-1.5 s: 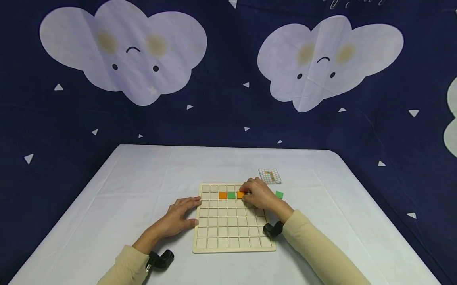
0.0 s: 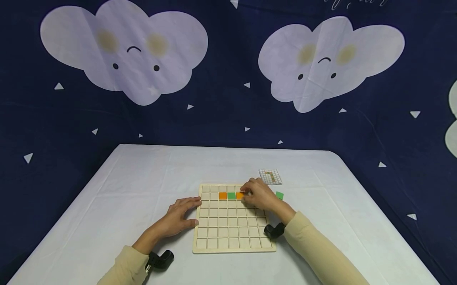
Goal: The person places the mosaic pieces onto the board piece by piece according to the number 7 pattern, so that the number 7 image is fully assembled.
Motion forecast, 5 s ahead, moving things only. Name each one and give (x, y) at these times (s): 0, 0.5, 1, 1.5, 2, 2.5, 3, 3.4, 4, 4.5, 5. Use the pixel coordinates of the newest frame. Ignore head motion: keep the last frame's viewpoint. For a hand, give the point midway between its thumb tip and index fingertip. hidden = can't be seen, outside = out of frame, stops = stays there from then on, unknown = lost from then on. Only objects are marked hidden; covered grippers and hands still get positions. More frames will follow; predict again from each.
right hand: (242, 196) (248, 193) (254, 194) (260, 196) (269, 199) (274, 202) (280, 200) (282, 198) stops

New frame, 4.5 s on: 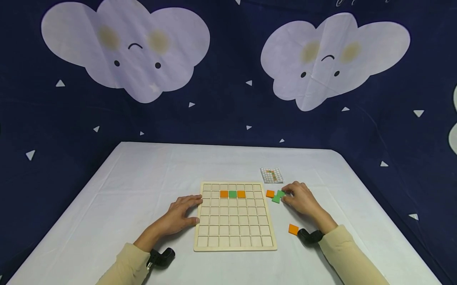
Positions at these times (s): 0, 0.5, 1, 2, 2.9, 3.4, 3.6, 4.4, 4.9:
green square mosaic tile: (281, 194) (281, 194) (281, 195) (282, 191) (268, 193) (259, 196) (256, 198) (246, 201) (244, 201)
right hand: (284, 195) (284, 195) (285, 196) (285, 192) (270, 195) (261, 198) (258, 199) (248, 201) (245, 201)

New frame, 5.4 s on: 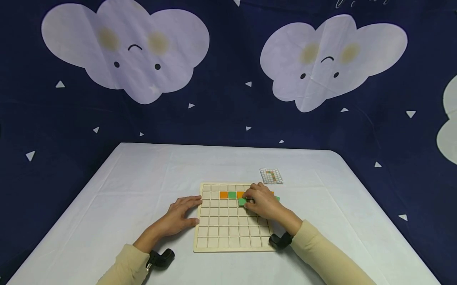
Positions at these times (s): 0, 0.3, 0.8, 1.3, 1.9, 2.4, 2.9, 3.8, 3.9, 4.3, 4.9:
right hand: (244, 202) (243, 203) (243, 204) (243, 202) (249, 197) (258, 194) (265, 194) (269, 195) stops

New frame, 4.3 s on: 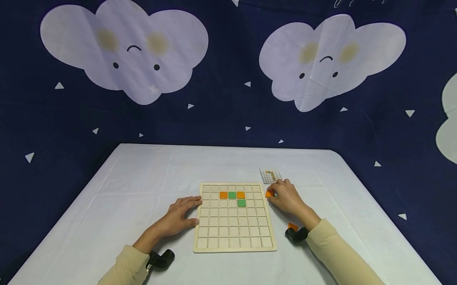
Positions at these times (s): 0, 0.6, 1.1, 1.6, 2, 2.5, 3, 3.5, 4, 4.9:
orange square mosaic tile: (269, 194) (269, 194) (268, 193) (263, 196) (258, 201) (253, 204) (247, 206) (243, 208) (243, 210) (242, 212)
right hand: (269, 196) (270, 195) (267, 194) (263, 197) (258, 201) (253, 205) (246, 208) (243, 210) stops

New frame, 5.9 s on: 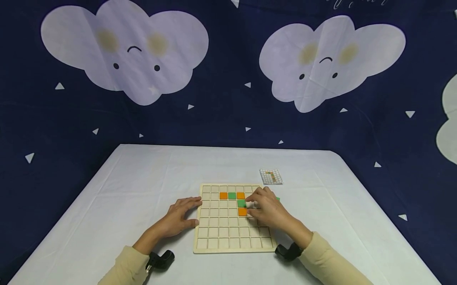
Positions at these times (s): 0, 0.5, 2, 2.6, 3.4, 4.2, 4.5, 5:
right hand: (247, 207) (252, 202) (271, 192) (275, 192) (275, 199) stops

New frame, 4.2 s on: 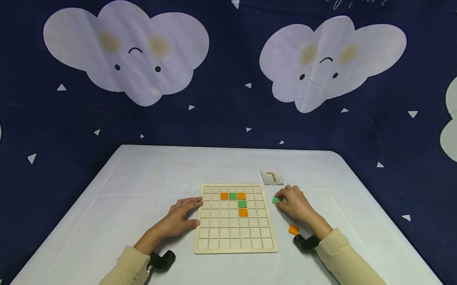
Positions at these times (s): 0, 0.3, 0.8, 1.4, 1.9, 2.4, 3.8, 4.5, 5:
green square mosaic tile: (276, 200) (276, 200) (274, 199) (268, 203) (260, 210) (254, 216) (244, 221) stops
right hand: (277, 201) (277, 201) (275, 200) (268, 204) (260, 211) (254, 218) (244, 222) (244, 223) (250, 220)

